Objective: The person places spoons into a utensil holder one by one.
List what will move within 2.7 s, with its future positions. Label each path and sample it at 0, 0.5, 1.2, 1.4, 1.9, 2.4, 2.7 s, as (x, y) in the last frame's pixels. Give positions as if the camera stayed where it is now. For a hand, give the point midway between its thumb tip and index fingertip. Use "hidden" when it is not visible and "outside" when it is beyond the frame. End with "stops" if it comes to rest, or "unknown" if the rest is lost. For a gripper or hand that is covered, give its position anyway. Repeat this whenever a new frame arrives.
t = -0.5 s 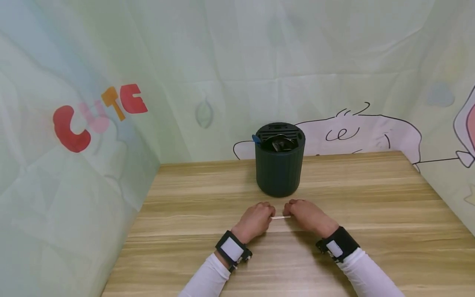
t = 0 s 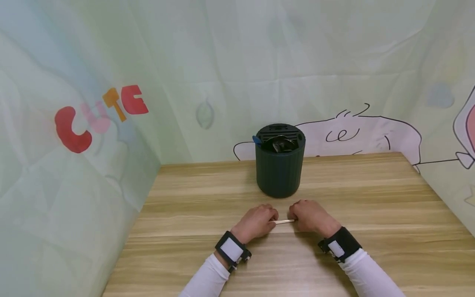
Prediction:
metal spoon with cream handle: (287, 221) (287, 212) (286, 190) (287, 193) (288, 196) (290, 175) (290, 157)
left hand: (266, 220) (267, 216) (272, 204) (273, 205) (278, 206) (280, 178) (280, 156)
right hand: (288, 218) (280, 201) (291, 174) (282, 181) (282, 185) (282, 163) (283, 147)

